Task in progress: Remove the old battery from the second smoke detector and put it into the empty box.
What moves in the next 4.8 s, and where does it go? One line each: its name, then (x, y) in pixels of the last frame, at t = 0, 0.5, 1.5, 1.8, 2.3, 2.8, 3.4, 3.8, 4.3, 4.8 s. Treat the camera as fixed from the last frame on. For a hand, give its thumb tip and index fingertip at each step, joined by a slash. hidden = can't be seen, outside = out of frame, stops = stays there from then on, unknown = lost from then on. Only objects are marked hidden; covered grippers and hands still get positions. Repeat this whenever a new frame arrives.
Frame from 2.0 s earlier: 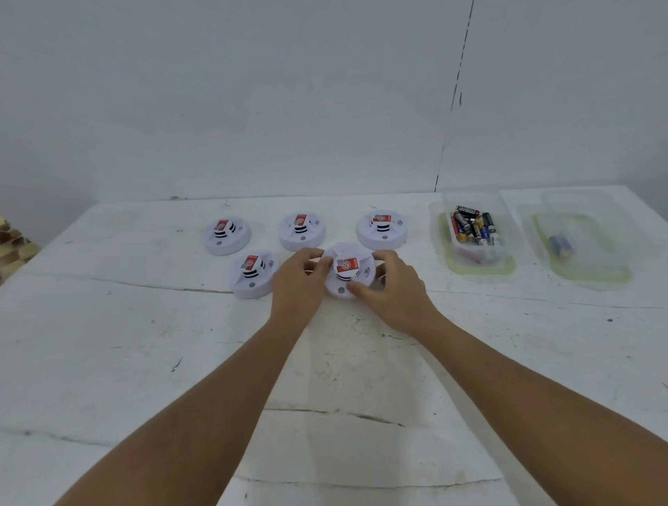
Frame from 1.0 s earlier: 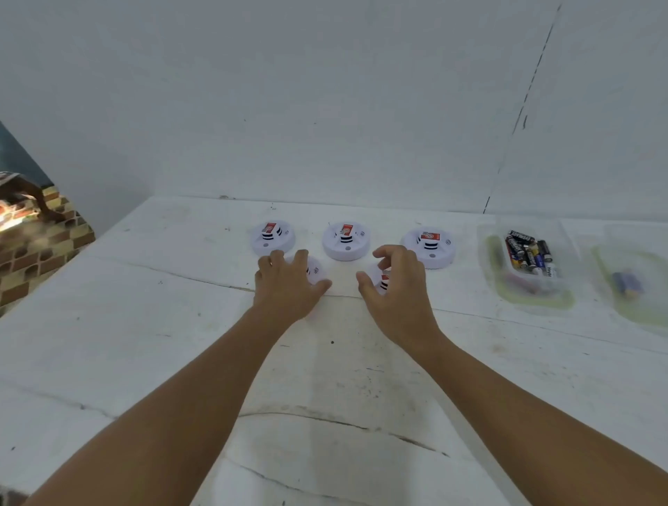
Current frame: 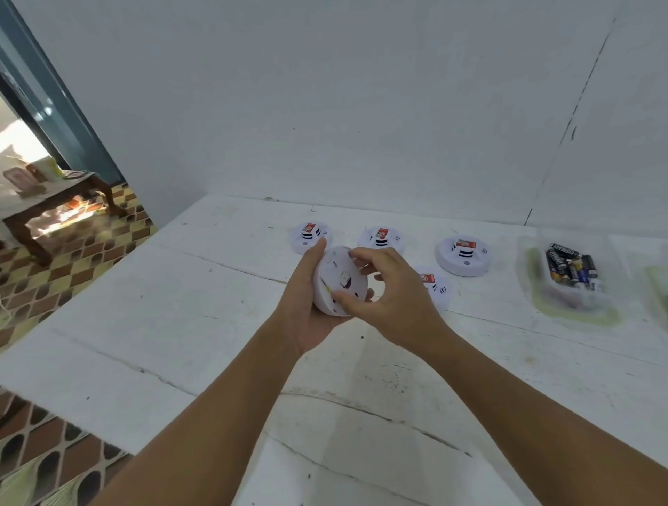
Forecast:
white smoke detector: (338, 281) (358, 283) (336, 297) (347, 296) (350, 293) (352, 293) (352, 292) (357, 294) (363, 292) (379, 282)
white detector cover plate: (343, 280) (361, 280) (387, 353) stops
blue and yellow battery: hidden hidden (353, 305) (363, 303) (366, 300) (372, 289) (385, 293) (394, 296) (404, 300) (424, 287)
blue and yellow battery: hidden hidden (345, 300) (358, 299) (359, 296) (362, 297) (360, 295) (366, 299) (371, 299) (390, 287)
left hand: (325, 243)/(361, 254) (342, 245)/(375, 256) (323, 270)/(350, 267) (337, 269)/(363, 266) (339, 268)/(365, 264) (342, 268)/(365, 269) (342, 265)/(365, 267) (351, 266)/(365, 272) (356, 264)/(369, 276) (369, 253)/(390, 268)
right hand: (337, 294)/(351, 252) (351, 304)/(362, 256) (370, 324)/(374, 299) (365, 303)/(366, 294) (366, 299)/(371, 287) (365, 293)/(376, 285) (365, 311)/(366, 288) (368, 312)/(368, 289) (373, 312)/(375, 295) (388, 291)/(393, 283)

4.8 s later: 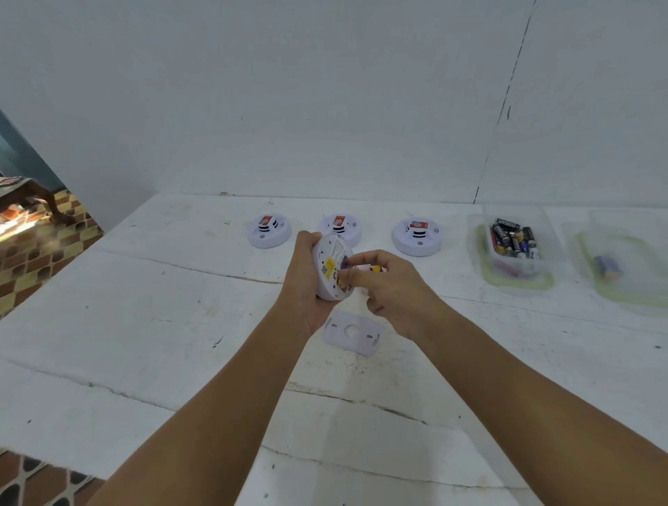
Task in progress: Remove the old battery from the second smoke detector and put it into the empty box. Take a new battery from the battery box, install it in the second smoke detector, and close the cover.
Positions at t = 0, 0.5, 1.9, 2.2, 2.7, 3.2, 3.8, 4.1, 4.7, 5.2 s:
white smoke detector: (331, 267) (440, 241) (551, 228) (525, 230) (487, 227) (473, 230) (460, 231) (459, 233) (449, 239) (407, 256)
blue and yellow battery: (377, 269) (493, 247) (618, 264) (624, 260) (636, 262) (648, 263) stops
blue and yellow battery: (344, 271) (476, 248) (618, 262) (621, 263) hidden hidden hidden hidden (608, 262) (608, 262)
black battery: hidden hidden hidden hidden hidden hidden hidden (504, 233) (503, 201) (447, 241)
left hand: (321, 240)/(342, 253) (427, 213)/(448, 231) (538, 203)/(569, 222) (525, 195)/(535, 211) (481, 200)/(496, 214) (466, 205)/(484, 220) (457, 203)/(464, 216) (456, 204)/(463, 217) (444, 209)/(457, 221) (398, 226)/(417, 231)
right hand: (342, 276)/(348, 267) (473, 251)/(470, 231) (648, 248)/(626, 252) (657, 239)/(632, 243) (538, 222)/(533, 223) (501, 244)/(492, 228) (513, 235)/(493, 224) (508, 236)/(496, 231) (513, 200)/(502, 195) (455, 245)/(456, 237)

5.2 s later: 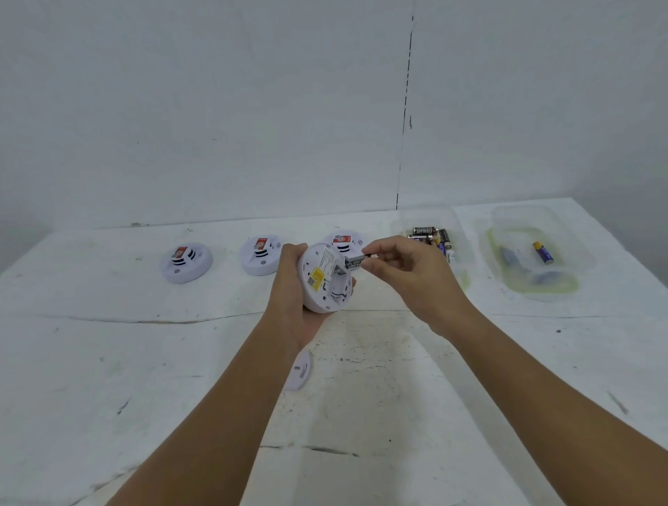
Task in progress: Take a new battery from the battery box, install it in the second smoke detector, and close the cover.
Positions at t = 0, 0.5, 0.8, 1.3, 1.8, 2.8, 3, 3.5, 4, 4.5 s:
white smoke detector: (325, 278) (307, 286) (304, 285) (302, 284) (310, 286) (313, 278) (312, 276) (317, 270) (359, 249) (370, 249)
black battery: (357, 260) (335, 278) (322, 291) (320, 289) (328, 294) (332, 286) (331, 282) (335, 277) (368, 258) (378, 259)
left hand: (310, 248)/(332, 250) (289, 256)/(316, 258) (288, 254)/(314, 258) (285, 254)/(318, 257) (296, 255)/(330, 257) (298, 248)/(332, 254) (300, 244)/(328, 254) (308, 239)/(336, 248) (351, 222)/(364, 238) (363, 221)/(376, 236)
right hand: (365, 262)/(365, 254) (342, 267)/(351, 254) (326, 280)/(335, 273) (319, 297)/(326, 271) (315, 298)/(339, 278) (331, 284)/(338, 272) (332, 282)/(338, 275) (337, 283)/(336, 265) (414, 229)/(404, 220) (422, 240)/(413, 236)

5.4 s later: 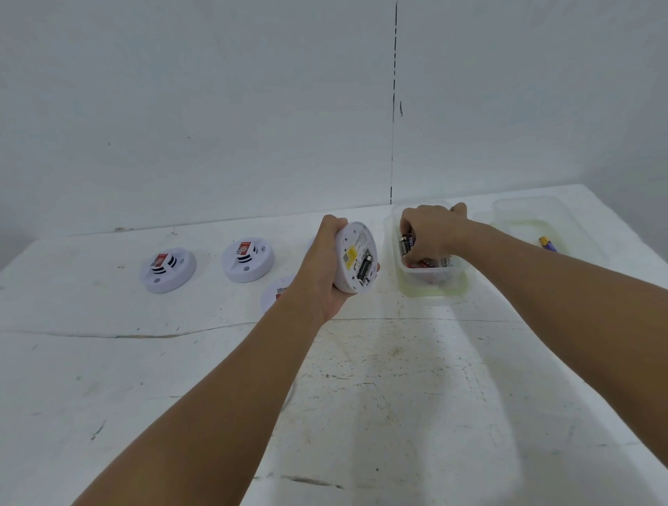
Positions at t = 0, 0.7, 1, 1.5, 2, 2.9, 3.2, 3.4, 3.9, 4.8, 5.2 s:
white smoke detector: (356, 257) (347, 261) (333, 278) (316, 304) (292, 302) (292, 302) (297, 299) (298, 298) (299, 294) stops
black battery: (365, 267) (357, 272) (346, 287) (332, 315) (310, 306) (314, 308) (318, 305) (319, 304) (319, 301) stops
black battery: (406, 244) (408, 228) (405, 233) (344, 304) (308, 319) (305, 313) (310, 311) (311, 309) (313, 305) (309, 299) (308, 300)
left hand: (350, 226)/(361, 238) (340, 229)/(355, 242) (321, 246)/(342, 248) (299, 271)/(327, 277) (268, 267)/(308, 272) (273, 266)/(311, 270) (279, 263)/(318, 268) (281, 263)/(318, 267) (284, 257)/(321, 264) (282, 258)/(316, 264) (281, 260)/(316, 265)
right hand: (404, 258)/(407, 233) (409, 245)/(414, 218) (389, 250)/(400, 219) (336, 311)/(336, 298) (304, 338)/(304, 305) (306, 332)/(309, 295) (311, 330)/(314, 301) (313, 328)/(317, 301) (317, 323)/(319, 300) (315, 316)/(318, 300) (304, 321)/(319, 300)

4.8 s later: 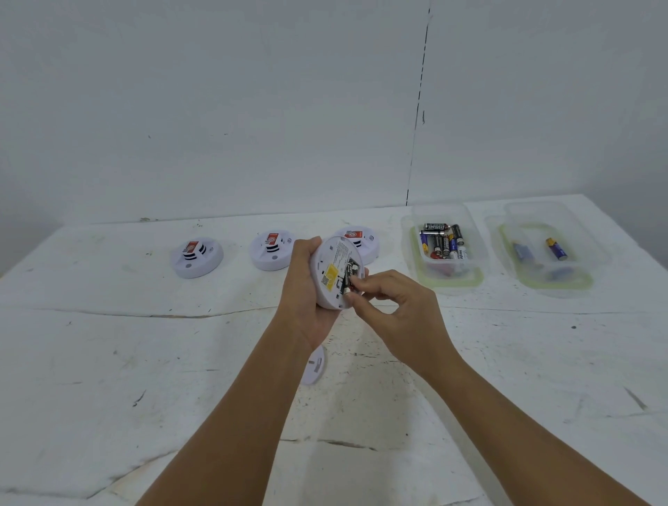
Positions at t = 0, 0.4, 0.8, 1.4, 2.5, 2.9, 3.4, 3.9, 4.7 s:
white smoke detector: (337, 272) (337, 273) (333, 280) (243, 294) (267, 312) (267, 310) (269, 310) (264, 310) (280, 315)
white detector cover plate: (314, 365) (314, 365) (314, 365) (278, 364) (245, 319) (247, 315) (251, 314) (256, 312) hidden
black battery: (354, 278) (351, 281) (348, 286) (259, 301) hidden hidden hidden hidden hidden
black battery: (347, 280) (345, 281) (342, 283) (253, 299) hidden hidden hidden hidden hidden
left hand: (322, 242)/(353, 249) (321, 243)/(353, 250) (319, 252)/(344, 255) (225, 267)/(249, 268) (256, 281)/(283, 281) (255, 278)/(284, 280) (258, 278)/(281, 286) (260, 279)/(279, 290) (250, 308)/(258, 302)
right hand: (352, 295)/(354, 281) (342, 298)/(355, 282) (332, 303)/(364, 274) (277, 380)/(277, 343) (261, 333)/(260, 286) (261, 331)/(262, 284) (258, 331)/(263, 287) (260, 322)/(277, 284) (298, 301)/(289, 288)

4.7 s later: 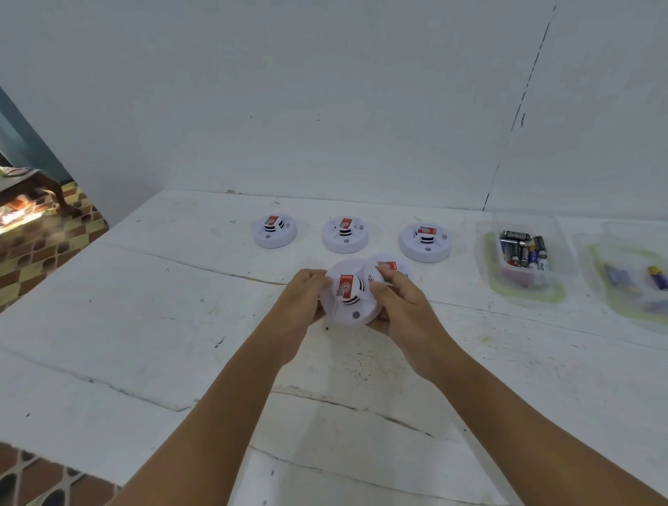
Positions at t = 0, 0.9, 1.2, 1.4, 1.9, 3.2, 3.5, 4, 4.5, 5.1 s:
white smoke detector: (352, 292) (356, 308) stops
left hand: (326, 281)/(332, 278) (328, 297)/(333, 279) stops
right hand: (372, 282)/(366, 269) (354, 333)/(369, 276) (356, 335)/(370, 279) (356, 335)/(368, 281) stops

